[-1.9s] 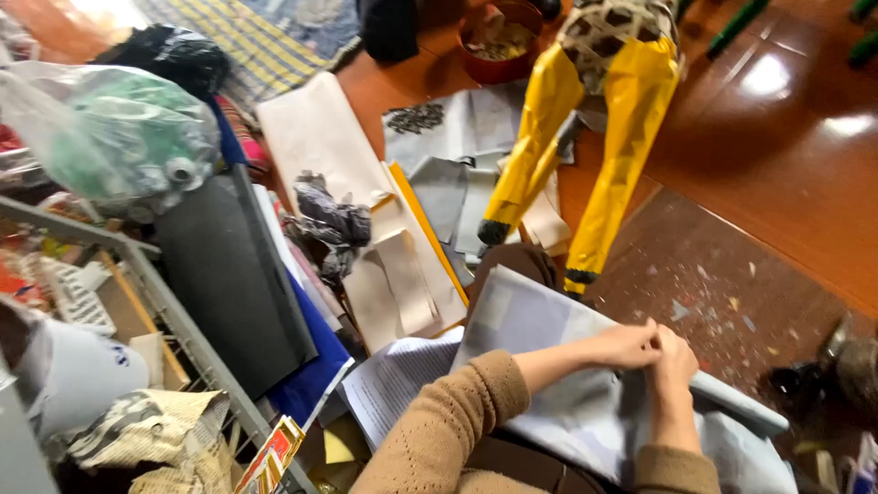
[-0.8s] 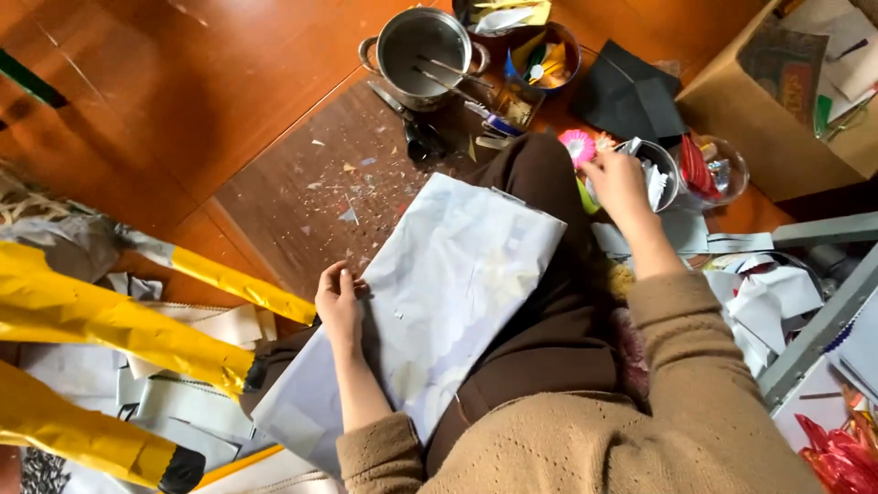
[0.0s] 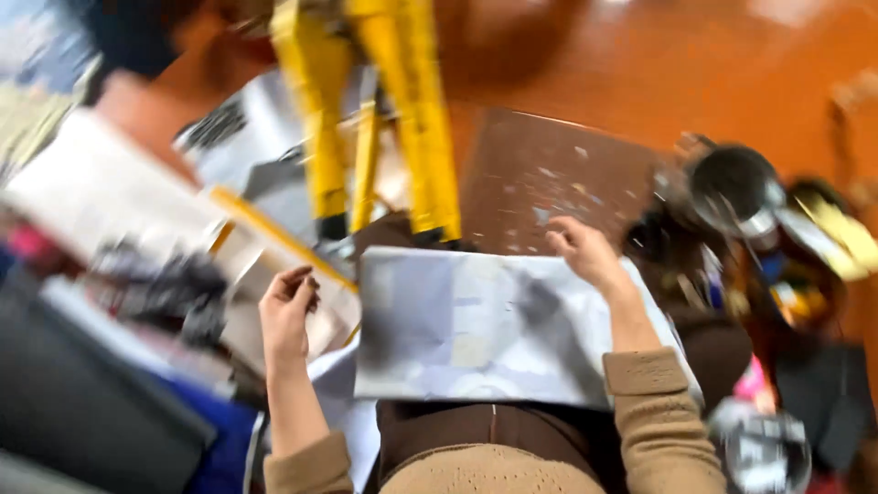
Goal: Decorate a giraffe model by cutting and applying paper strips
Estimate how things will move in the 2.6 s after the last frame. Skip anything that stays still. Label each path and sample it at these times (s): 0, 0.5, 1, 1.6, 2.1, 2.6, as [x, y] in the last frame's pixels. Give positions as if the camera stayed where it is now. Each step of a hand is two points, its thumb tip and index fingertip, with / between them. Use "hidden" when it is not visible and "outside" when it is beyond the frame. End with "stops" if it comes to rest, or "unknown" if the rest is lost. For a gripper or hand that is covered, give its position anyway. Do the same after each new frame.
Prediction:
pale gray-blue sheet: [505, 329] [488, 311] [485, 303] [479, 302] [443, 286] [446, 286]
cream and yellow paper strips: [271, 277] [271, 277] [275, 289] [281, 298] stops
left hand: [311, 279]/[308, 270] [278, 291]/[279, 282] [287, 280]/[273, 275] [261, 308]/[258, 287] [255, 291]/[237, 272] [251, 297]/[252, 285]
right hand: [553, 237]/[548, 223] [497, 238]/[508, 255] [503, 243]/[507, 255] [504, 245]/[511, 263] [502, 244]/[508, 254] [505, 239]/[511, 253]

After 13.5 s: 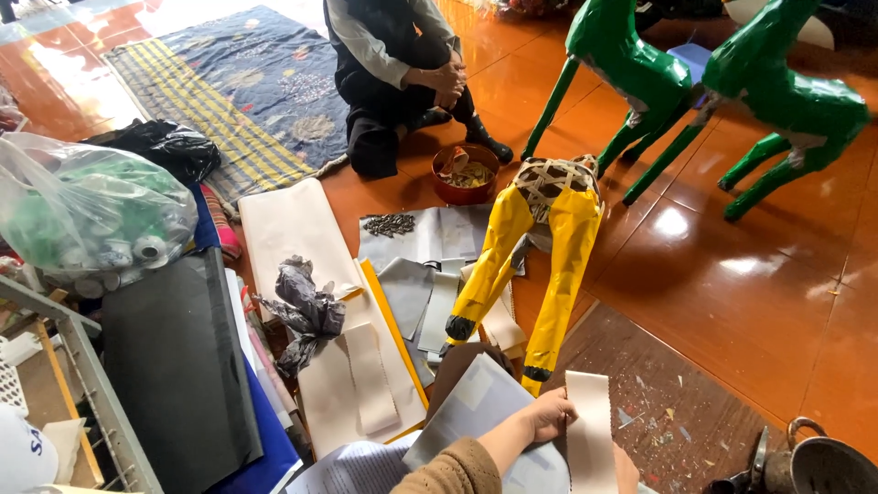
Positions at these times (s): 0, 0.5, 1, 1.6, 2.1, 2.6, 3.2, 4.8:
cream and yellow paper strips: [590, 432] [593, 427] [592, 440] [572, 429] [564, 453] [560, 464] [567, 461] [558, 450]
black pinking shears: [753, 469] [753, 469] [753, 469] [753, 469] [753, 469] [753, 469] [753, 469] [727, 452]
left hand: [573, 420]/[580, 398] [578, 417]/[586, 394] [578, 420]/[586, 392] [575, 382]/[579, 372] [582, 389]/[587, 385] [592, 403]/[596, 395] [592, 405]/[593, 386] [596, 394]/[612, 425]

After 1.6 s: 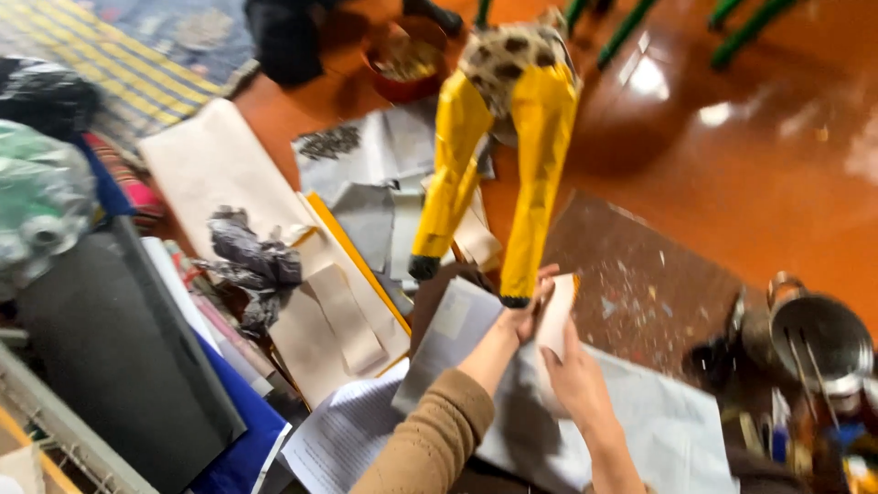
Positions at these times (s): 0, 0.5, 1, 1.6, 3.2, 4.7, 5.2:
cream and yellow paper strips: [554, 329] [548, 354] [546, 363] [552, 358] [543, 350] [467, 385] [465, 400]
black pinking shears: [722, 347] [722, 347] [722, 347] [722, 347] [704, 318] [573, 446] [552, 440]
left hand: [553, 281]/[557, 268] [562, 286]/[567, 280] [572, 298]/[576, 289] [573, 300]/[572, 280] [576, 291]/[594, 317] [534, 359]/[529, 380] [527, 384]/[519, 402]
right hand: [545, 351]/[563, 317] [588, 303]/[579, 306] [594, 300]/[586, 305] [599, 297]/[588, 325] [695, 320]/[719, 305] [594, 482]/[536, 417] [563, 463]/[523, 416]

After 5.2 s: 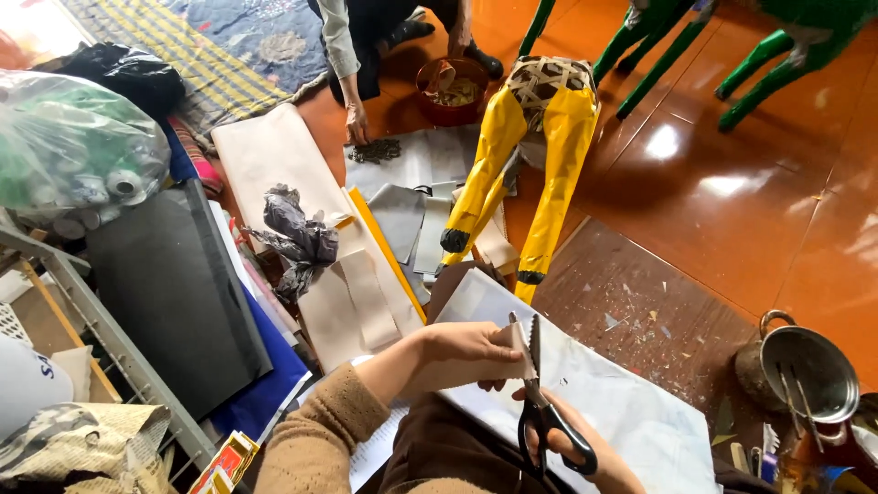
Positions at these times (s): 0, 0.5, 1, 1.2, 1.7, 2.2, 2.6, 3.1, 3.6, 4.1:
cream and yellow paper strips: [464, 368] [501, 368] [584, 395] [640, 384] [565, 358] [508, 348] [493, 336] [493, 337] [490, 329] [501, 335]
black pinking shears: [539, 401] [638, 380] [735, 396] [809, 428] [500, 423] [578, 412] [560, 404] [556, 399] [546, 392] [551, 387]
left hand: [522, 357]/[512, 378] [555, 367]/[562, 378] [533, 393]/[535, 397] [514, 365]/[512, 375] [571, 345]/[594, 369] [533, 322]/[538, 339] [519, 305]/[513, 325] [497, 337]/[505, 346] [498, 325]/[488, 337] [499, 338]/[498, 346]
right hand: [547, 432]/[514, 397] [590, 410]/[617, 358] [667, 406]/[714, 379] [723, 408]/[790, 404] [538, 441]/[506, 405] [555, 454]/[554, 398] [545, 442]/[538, 380] [576, 446]/[533, 380] [554, 426]/[524, 382] [553, 415]/[527, 377]

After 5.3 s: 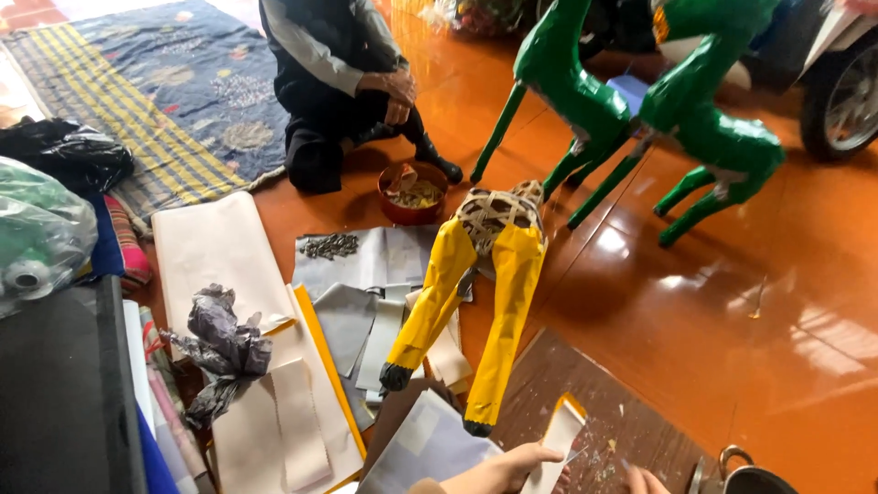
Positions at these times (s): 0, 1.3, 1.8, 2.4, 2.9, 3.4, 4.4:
cream and yellow paper strips: [554, 446] [552, 438] [560, 423] [550, 417] [554, 426] [564, 423] [550, 421]
thin glue applicator stick: hidden outside outside [616, 452] [588, 409] outside outside
left hand: [559, 454]/[568, 469] [524, 464]/[518, 457] [532, 444]/[532, 443] [523, 430]/[519, 431] [533, 453]/[528, 443] [537, 450]/[534, 443] [539, 449]/[545, 441]
right hand: [612, 463]/[605, 467] outside outside [599, 470]/[598, 452] [581, 461]/[581, 435] outside outside

